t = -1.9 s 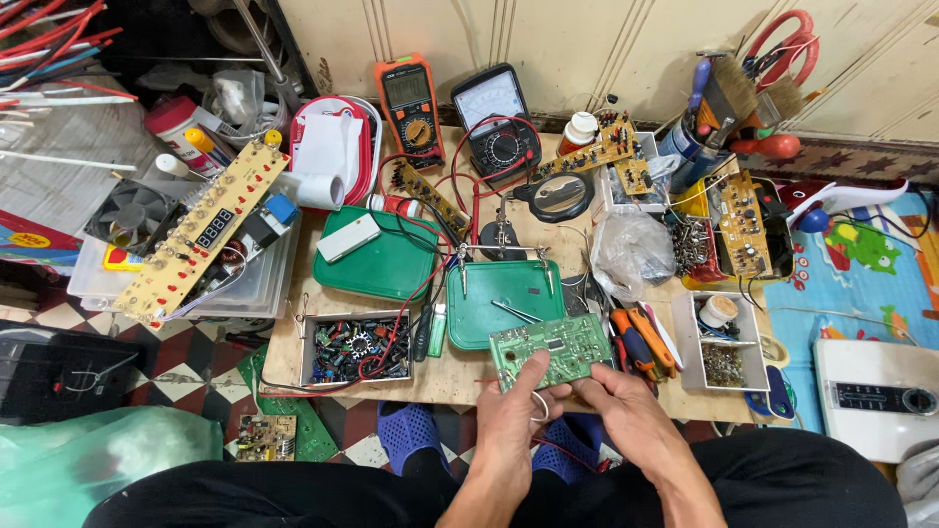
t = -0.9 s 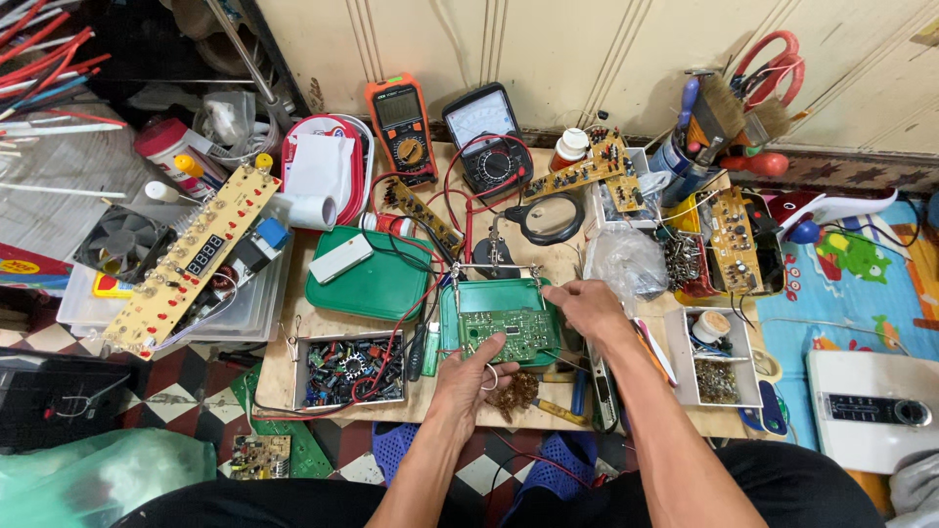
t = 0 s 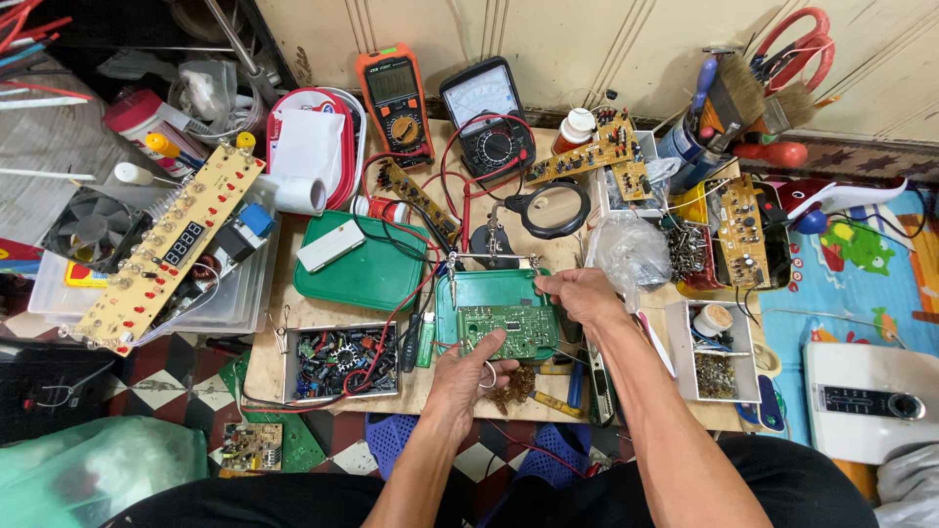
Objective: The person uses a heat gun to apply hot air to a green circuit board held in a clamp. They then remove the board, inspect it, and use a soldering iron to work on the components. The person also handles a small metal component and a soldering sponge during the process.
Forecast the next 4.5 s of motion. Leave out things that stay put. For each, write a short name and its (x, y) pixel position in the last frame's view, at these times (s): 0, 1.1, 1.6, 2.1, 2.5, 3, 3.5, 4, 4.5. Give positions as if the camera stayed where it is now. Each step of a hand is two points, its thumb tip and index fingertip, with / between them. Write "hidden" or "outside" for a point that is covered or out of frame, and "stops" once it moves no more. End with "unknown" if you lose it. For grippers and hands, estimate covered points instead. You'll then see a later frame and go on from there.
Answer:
left hand: (504, 333)/(455, 347) (488, 328)/(462, 341) (489, 326)/(466, 339) (489, 327)/(457, 343) (488, 328)/(459, 345) (489, 321)/(461, 340) (413, 381)/(391, 362) (449, 348)/(439, 349) (468, 331)/(450, 317)
right hand: (533, 278)/(542, 292) (441, 286)/(444, 295) (441, 283)/(445, 291) (441, 283)/(446, 292) (442, 282)/(443, 292) (447, 285)/(456, 296) (583, 348)/(576, 339) (521, 405)/(508, 404) (533, 398)/(519, 389)

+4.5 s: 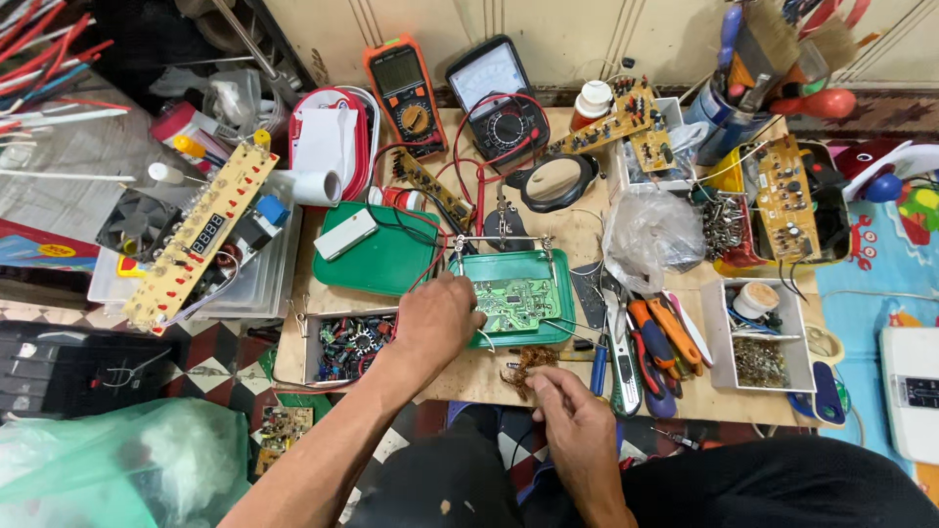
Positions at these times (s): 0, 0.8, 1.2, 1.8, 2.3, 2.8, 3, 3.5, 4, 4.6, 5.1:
small metal plug on black cable: (516, 367) (507, 358) (506, 358) (499, 346) (506, 332) (487, 331) hidden hidden hidden hidden hidden
left hand: (481, 317)/(463, 303) (475, 311)/(469, 305) (484, 323)/(476, 321) (486, 324)/(471, 314) (473, 329)/(471, 338) (463, 316)/(471, 304) (497, 323)/(496, 309) (490, 327)/(494, 316) (490, 318)/(493, 319) (496, 333)/(499, 323) (510, 331)/(506, 325)
right hand: (541, 381)/(528, 373) (523, 363)/(510, 363) (524, 355)/(512, 354) (516, 344)/(506, 341) (516, 348)/(511, 329) (492, 342)/(493, 323) (499, 337)/(496, 321) (479, 338)/(475, 325) (506, 357)/(498, 344) outside outside

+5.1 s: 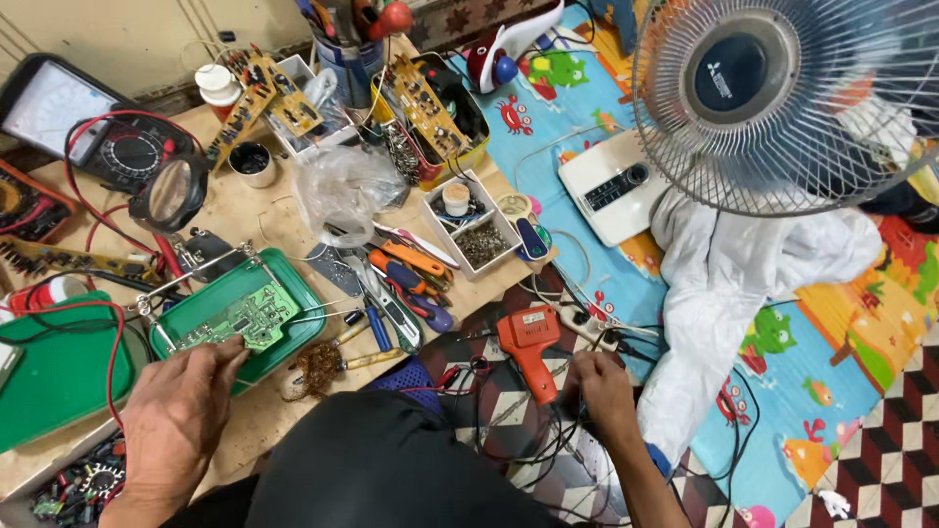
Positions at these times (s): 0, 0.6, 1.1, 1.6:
orange soldering gun: (530, 340) (530, 336) (582, 306) (540, 246)
right hand: (581, 356)/(575, 375) (508, 356)/(534, 380) (537, 335)/(547, 330) (510, 274)/(531, 302)

